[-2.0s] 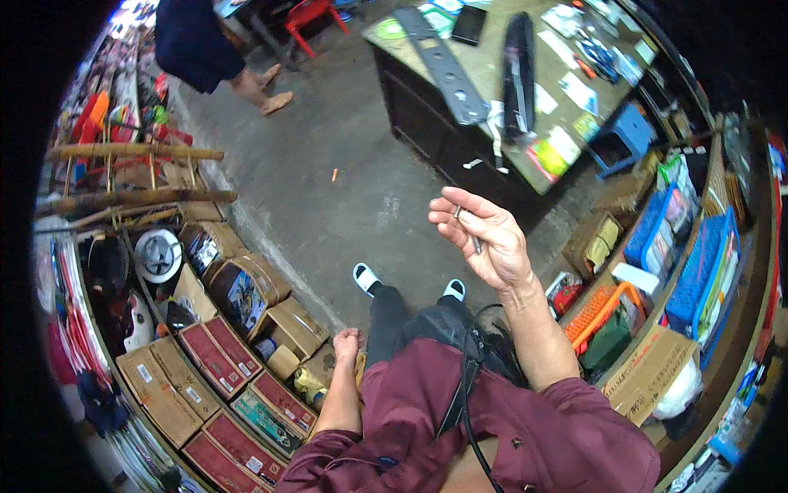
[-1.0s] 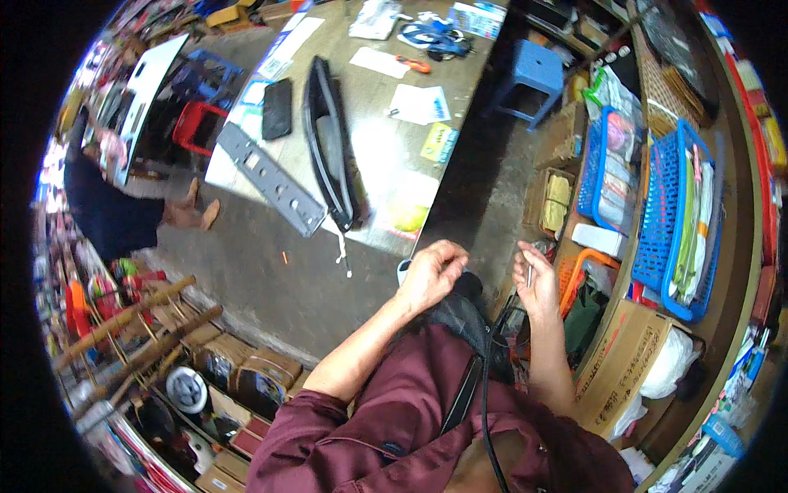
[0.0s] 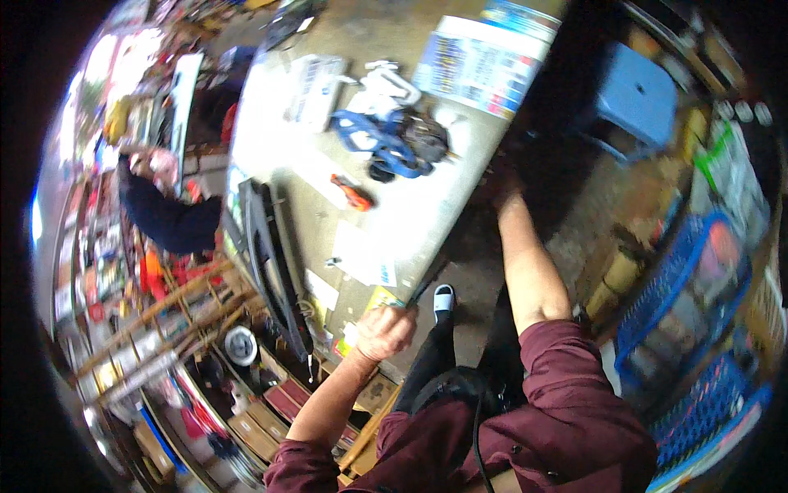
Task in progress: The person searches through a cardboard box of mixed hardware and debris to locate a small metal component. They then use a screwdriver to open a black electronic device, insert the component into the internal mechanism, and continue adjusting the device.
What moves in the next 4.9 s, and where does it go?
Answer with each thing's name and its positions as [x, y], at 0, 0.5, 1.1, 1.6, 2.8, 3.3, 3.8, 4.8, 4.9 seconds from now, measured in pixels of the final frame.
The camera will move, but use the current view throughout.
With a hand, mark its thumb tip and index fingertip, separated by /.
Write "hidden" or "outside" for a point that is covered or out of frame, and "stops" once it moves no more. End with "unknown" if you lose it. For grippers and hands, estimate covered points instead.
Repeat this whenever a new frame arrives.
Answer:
small metal screw: hidden hidden hidden [451, 253] [342, 306] [389, 286] [371, 275] [382, 287] [384, 291]
black lock panel with long handle: [273, 265] [273, 265] [273, 265] [288, 263] [285, 280] [300, 264] stops
left hand: [409, 324]/[417, 312] [421, 329]/[423, 317] [408, 329]/[403, 316] [291, 282]/[282, 267] [292, 294]/[296, 282] [306, 283]/[299, 261] [307, 283]/[303, 262] [311, 277]/[305, 260] [310, 275]/[306, 261]
right hand: [500, 161]/[496, 157] [538, 181]/[532, 179] [605, 233]/[600, 223] [452, 256]/[451, 239] [343, 310]/[345, 299] [380, 269]/[382, 258] [369, 266]/[368, 257] [374, 276]/[378, 266] [377, 282]/[382, 271]

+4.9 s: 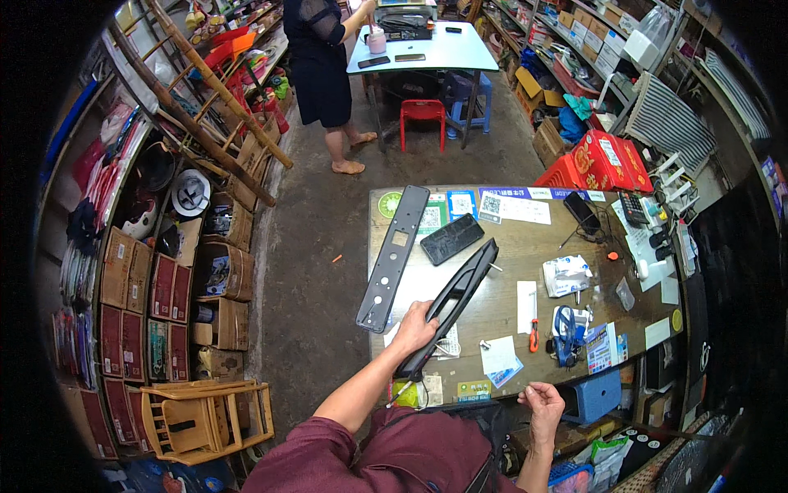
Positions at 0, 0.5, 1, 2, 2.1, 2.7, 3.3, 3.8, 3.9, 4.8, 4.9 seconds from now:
small metal screw: [523, 392] [497, 408] [468, 428] [269, 368] [266, 366] [252, 260] [296, 143] [391, 93] [409, 84] [479, 56] [478, 53]
black lock panel with exposed circuit board: [409, 36] [409, 36] [409, 36] [409, 36] [409, 36] [409, 36] [409, 36] [409, 36] [409, 36] [395, 51] [394, 54]
left hand: [437, 319]/[431, 302] [426, 311]/[421, 296] [452, 422]/[458, 410] [271, 377]/[274, 373] [265, 371]/[268, 367] [248, 263]/[250, 259] [290, 145]/[295, 141] [363, 90]/[366, 92] [380, 79]/[384, 82] [379, 46]/[380, 41] [376, 49]/[376, 46]
right hand: [530, 387]/[531, 384] [500, 411]/[500, 406] [474, 431]/[473, 426] [277, 375]/[279, 374] [271, 369]/[273, 368] [253, 260]/[253, 261] [301, 142]/[300, 143] [394, 92]/[393, 94] [412, 84]/[411, 85] [481, 54]/[480, 56] [481, 52]/[479, 53]

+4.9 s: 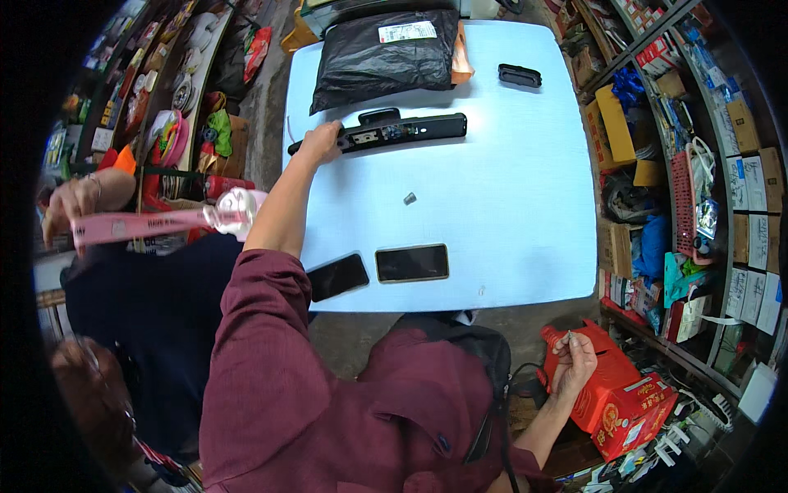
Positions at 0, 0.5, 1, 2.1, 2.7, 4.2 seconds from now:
small metal screw: [569, 335] [568, 307] [603, 280] [610, 287] [611, 295] [493, 410]
black lock panel with exposed circuit board: [382, 132] [395, 143] [574, 230] [623, 255] [604, 253] [413, 460]
left hand: [336, 147]/[337, 132] [367, 172]/[368, 157] [558, 267]/[550, 246] [600, 303]/[596, 278] [582, 306]/[576, 282] [440, 468]/[430, 450]
right hand: [576, 338]/[571, 337] [576, 307]/[572, 306] [610, 286]/[608, 285] [615, 293]/[620, 292] [616, 301]/[617, 296] [502, 411]/[494, 412]

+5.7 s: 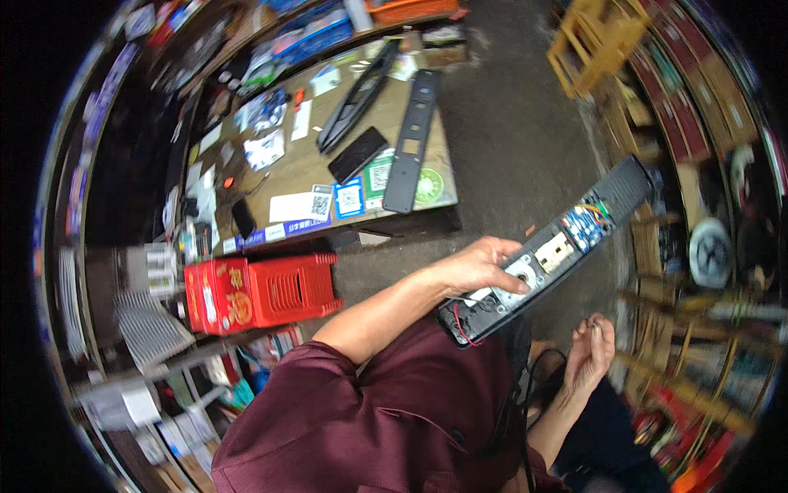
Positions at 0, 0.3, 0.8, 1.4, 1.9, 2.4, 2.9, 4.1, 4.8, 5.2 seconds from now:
small metal screw: [592, 324] [621, 222] [557, 72] hidden hidden hidden hidden hidden hidden hidden
black lock panel with exposed circuit board: [552, 253] [562, 153] [458, 29] [344, 227] [515, 201] [571, 176] [587, 175] [564, 165] [513, 141] [502, 121]
orange-handled screwdriver: [299, 97] [299, 97] [299, 97] [299, 97] [302, 110] [309, 89] [324, 66] [317, 101] [311, 102] [315, 114]
left hand: [526, 292]/[539, 272] [553, 192]/[554, 180] [484, 57]/[470, 50] [407, 199]/[385, 218] [538, 150]/[532, 181] [576, 126]/[574, 153] [592, 134]/[592, 158] [571, 122]/[572, 146] [523, 95]/[526, 122] [507, 82]/[509, 104]
right hand: [597, 330]/[596, 321] [631, 224]/[625, 219] [562, 67]/[556, 69] [358, 43]/[358, 49] [308, 104]/[302, 106] [304, 92]/[308, 90] [312, 71]/[313, 74] [322, 104]/[319, 108] [315, 107]/[313, 110] [319, 120]/[314, 120]

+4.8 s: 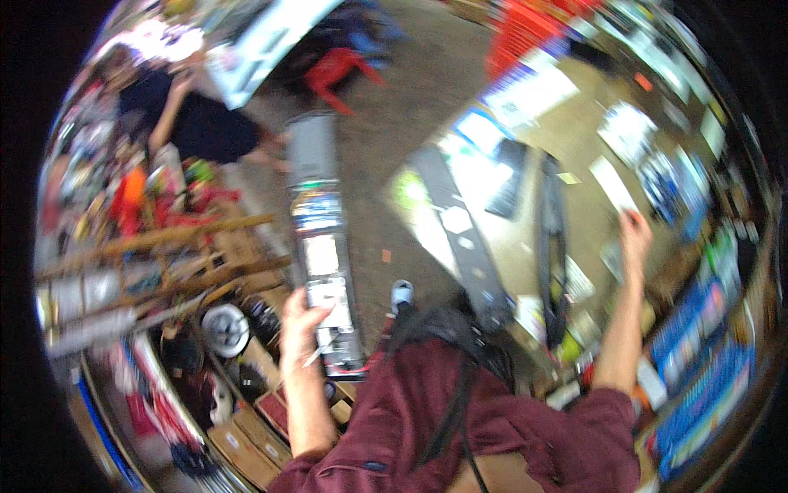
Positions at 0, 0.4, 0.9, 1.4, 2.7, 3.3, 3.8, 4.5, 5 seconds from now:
black lock panel with exposed circuit board: [321, 249] [323, 254] [302, 254] [311, 231] [325, 198] [281, 171] [233, 153] [241, 141] [227, 123]
orange-handled screwdriver: [629, 217] [618, 208] [624, 213] [613, 252] [621, 265] [527, 213] [304, 57] [298, 28] [272, 20]
short silver metal cylinder: hidden hidden hidden hidden hidden hidden [242, 34] [256, 23] [267, 14]
left hand: [332, 303]/[326, 280] [338, 302]/[335, 282] [312, 298]/[314, 283] [316, 279]/[318, 263] [326, 243]/[332, 233] [274, 203]/[278, 192] [235, 171]/[241, 166] [247, 141]/[248, 146] [228, 136]/[232, 136]
right hand: [620, 212]/[622, 210] [609, 203]/[615, 201] [613, 210]/[618, 205] [600, 244]/[610, 245] [628, 243]/[624, 246] [560, 183]/[555, 185] [302, 64]/[308, 68] [292, 31]/[298, 32] [276, 9]/[267, 15]

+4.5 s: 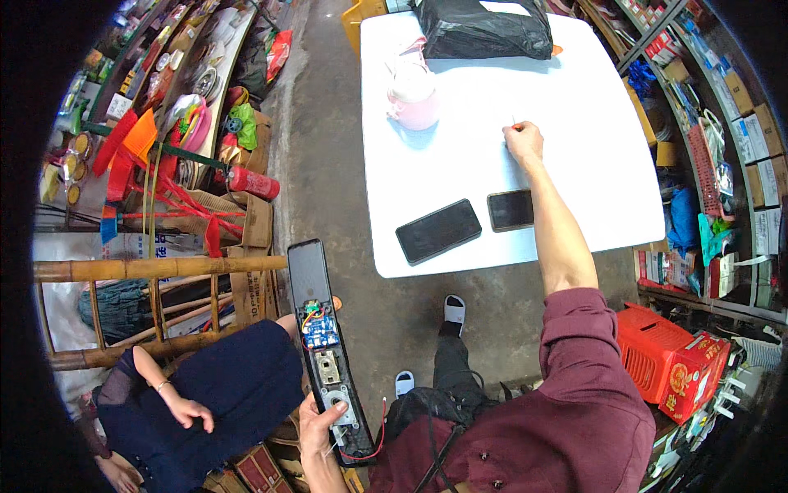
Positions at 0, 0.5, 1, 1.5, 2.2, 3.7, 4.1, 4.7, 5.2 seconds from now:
black lock panel with exposed circuit board: [326, 360] [315, 330] [373, 342] [474, 441] [374, 451] [333, 429] [331, 433] [336, 435] [348, 431]
orange-handled screwdriver: [516, 133] [552, 326] outside outside outside [342, 447] [340, 450] [341, 457] [424, 492]
short silver metal cylinder: [524, 249] [566, 305] outside outside outside [311, 437] [312, 444] [315, 451] hidden
left hand: [345, 406]/[337, 387] [315, 381]/[317, 361] [329, 380]/[347, 362] [427, 466]/[444, 450] [373, 480]/[376, 463] [331, 457]/[337, 442] [331, 461]/[336, 446] [334, 463]/[341, 447] [344, 457]/[350, 443]
right hand: [504, 125]/[508, 131] [584, 286]/[562, 280] outside outside outside [326, 438]/[316, 401] [324, 436]/[311, 408] [327, 444]/[312, 418] [426, 486]/[420, 461]

